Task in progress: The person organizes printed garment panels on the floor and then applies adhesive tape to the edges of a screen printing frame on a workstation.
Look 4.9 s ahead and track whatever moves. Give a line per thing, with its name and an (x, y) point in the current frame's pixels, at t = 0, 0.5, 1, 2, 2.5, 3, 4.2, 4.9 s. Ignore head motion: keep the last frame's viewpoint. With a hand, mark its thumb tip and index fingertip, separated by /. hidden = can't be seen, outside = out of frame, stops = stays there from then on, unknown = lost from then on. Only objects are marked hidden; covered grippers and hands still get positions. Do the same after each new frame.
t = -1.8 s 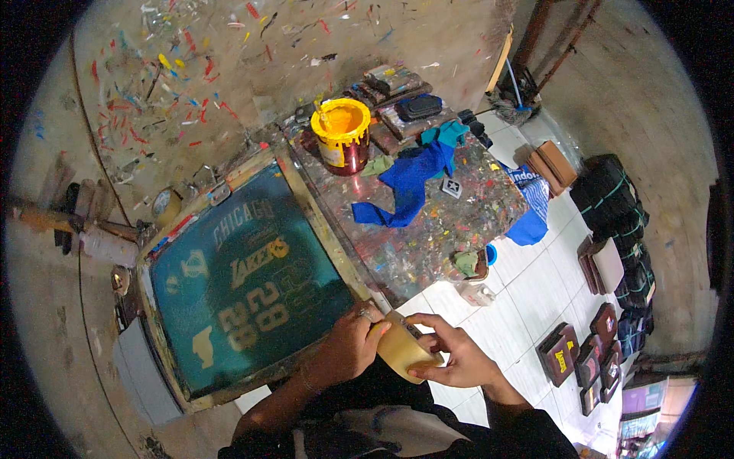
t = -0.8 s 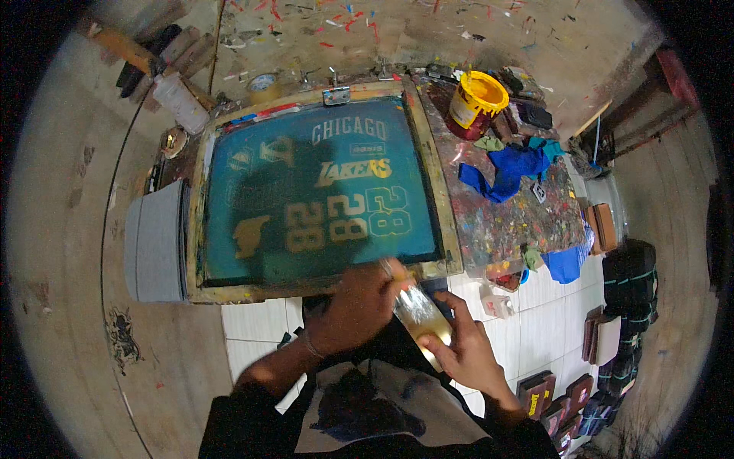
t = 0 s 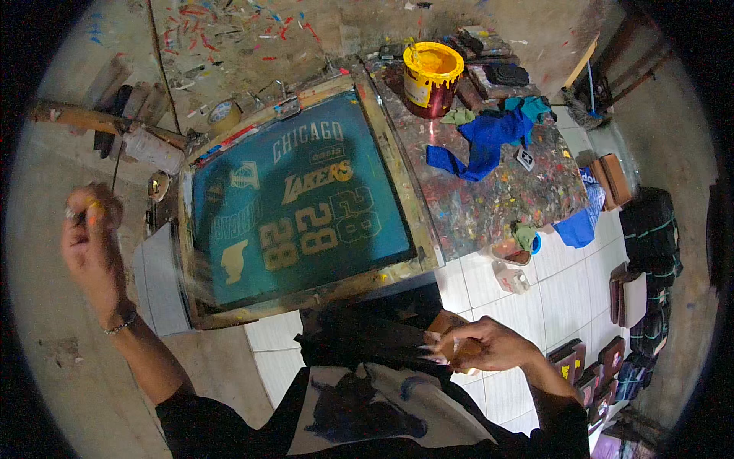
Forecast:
roll of tan packing tape: (454, 342) (518, 348) (553, 237) (564, 179) stops
left hand: (91, 215)/(93, 198) (48, 356)/(43, 334) (67, 262)/(68, 234) (118, 153)/(120, 151) (233, 118)/(237, 109) (353, 113)/(352, 109) (379, 163)/(345, 120) (394, 203)/(369, 155)
right hand: (452, 364)/(439, 349) (495, 387)/(487, 382) (550, 255)/(546, 255) (482, 363)/(512, 305) (449, 321)/(447, 299) (412, 335)/(415, 293) (413, 325)/(419, 283) (409, 322)/(415, 279)

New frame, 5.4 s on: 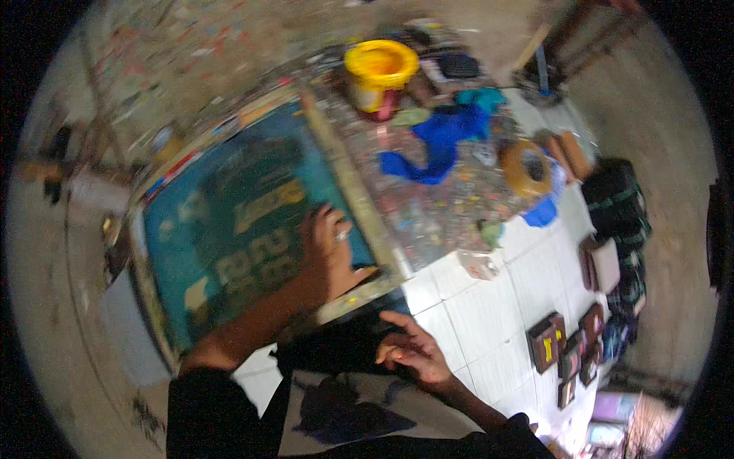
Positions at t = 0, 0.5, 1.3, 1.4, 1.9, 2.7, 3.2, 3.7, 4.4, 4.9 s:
left hand: (374, 268)/(352, 226) (390, 345)/(396, 305) (392, 307)/(385, 274) (397, 320)/(390, 287) (372, 269)/(360, 248) (409, 312)/(386, 275) (379, 320)/(374, 287) (383, 290)/(372, 270) (363, 257)/(360, 251) (410, 307)/(382, 265)
right hand: (392, 354)/(385, 314) (508, 241)/(506, 226) (519, 143)/(518, 142) (519, 144)/(518, 142) (519, 147)/(518, 146) stops

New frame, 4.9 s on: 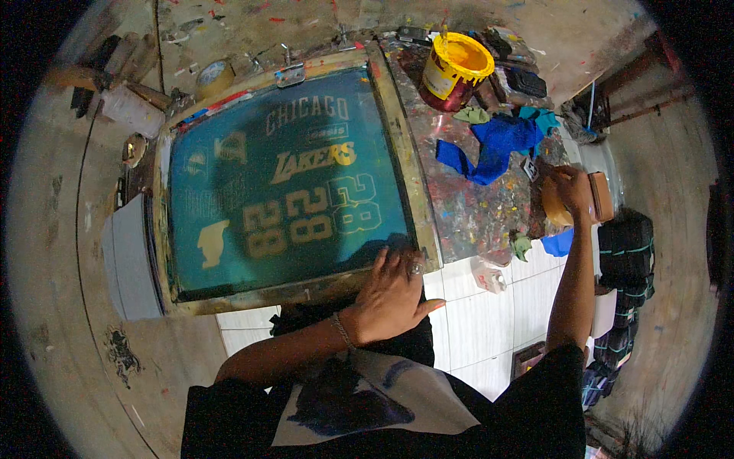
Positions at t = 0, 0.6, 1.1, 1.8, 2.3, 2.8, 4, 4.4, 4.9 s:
roll of tan packing tape: (557, 197) (581, 201) (607, 242) (432, 340) (420, 340) (415, 335) (432, 350) (484, 389) (529, 244)
left hand: (434, 296)/(418, 248) (399, 271)/(397, 245) (343, 241)/(345, 220) (425, 345)/(430, 330) (420, 346)/(422, 333) (366, 283)/(359, 264) (48, 262)/(46, 232) unknown
right hand: (555, 174)/(556, 171) (591, 186)/(587, 181) (631, 236)/(626, 227) (434, 340)/(430, 331) (430, 347)/(427, 338) (399, 376)/(428, 319) (426, 388)/(417, 372) (452, 404)/(445, 393) (528, 248)/(528, 240)

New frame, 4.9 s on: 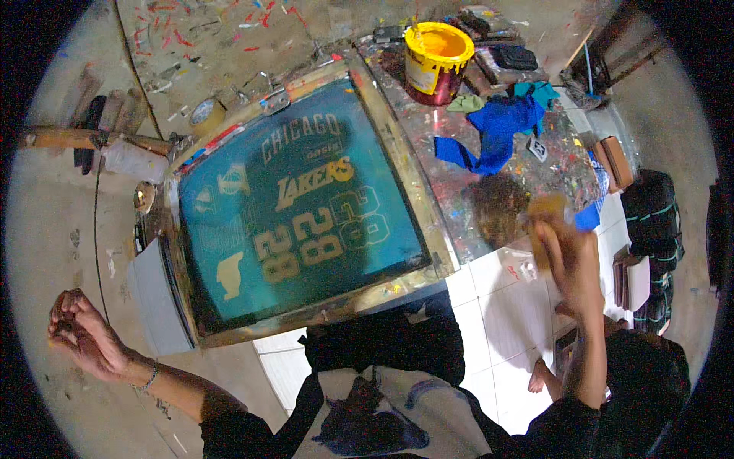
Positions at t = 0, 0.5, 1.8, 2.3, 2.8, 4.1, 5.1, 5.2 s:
roll of tan packing tape: (547, 229) (562, 182) stops
left hand: (52, 339)/(57, 336) (60, 291)/(56, 276) (296, 128)/(295, 127) (307, 136)/(300, 131) (314, 158)/(277, 120) (348, 251)/(316, 191) (359, 360)/(366, 323) (356, 348)/(359, 312)
right hand: (545, 236)/(544, 226) (525, 271)/(556, 205) (358, 379)/(360, 316) (353, 379)/(359, 312) (350, 385)/(357, 313) (348, 383)/(353, 310) (477, 315)/(474, 283) (536, 232)/(543, 207)

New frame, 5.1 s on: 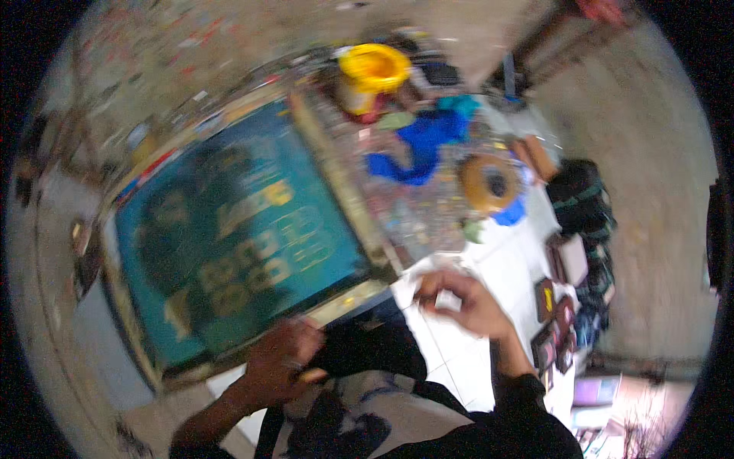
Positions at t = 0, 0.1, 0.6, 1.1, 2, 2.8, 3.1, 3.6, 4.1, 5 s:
roll of tan packing tape: (490, 184) (490, 184) (488, 186) (479, 333) (407, 358) (417, 347) (410, 347) (385, 354) (378, 344) (428, 351)
left hand: (327, 378)/(326, 340) (320, 366)/(316, 331) (370, 381)/(366, 356) (470, 335)/(459, 288) (365, 321)/(347, 282) (267, 243)/(223, 192) (298, 322)/(257, 253) (376, 357)/(374, 341) (326, 338)/(326, 336) unknown
right hand: (431, 312)/(422, 284) (472, 230)/(474, 208) (475, 169)/(480, 167) (482, 307)/(474, 301) (408, 365)/(407, 349) (417, 353)/(416, 340) (412, 355)/(406, 342) (398, 357)/(378, 343) (391, 377)/(388, 310) (439, 404)/(414, 394)

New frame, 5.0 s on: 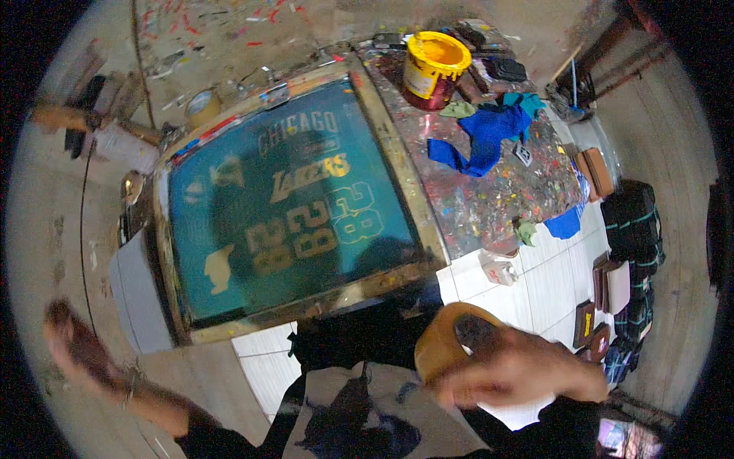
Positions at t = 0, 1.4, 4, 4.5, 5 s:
roll of tan packing tape: (459, 344) (531, 181) stops
left hand: (58, 329)/(59, 310) (47, 290)/(48, 292) unknown
right hand: (457, 402)/(434, 385) (445, 436)/(429, 383) (294, 236)/(290, 230) (294, 259)/(288, 255) (280, 305)/(272, 303)

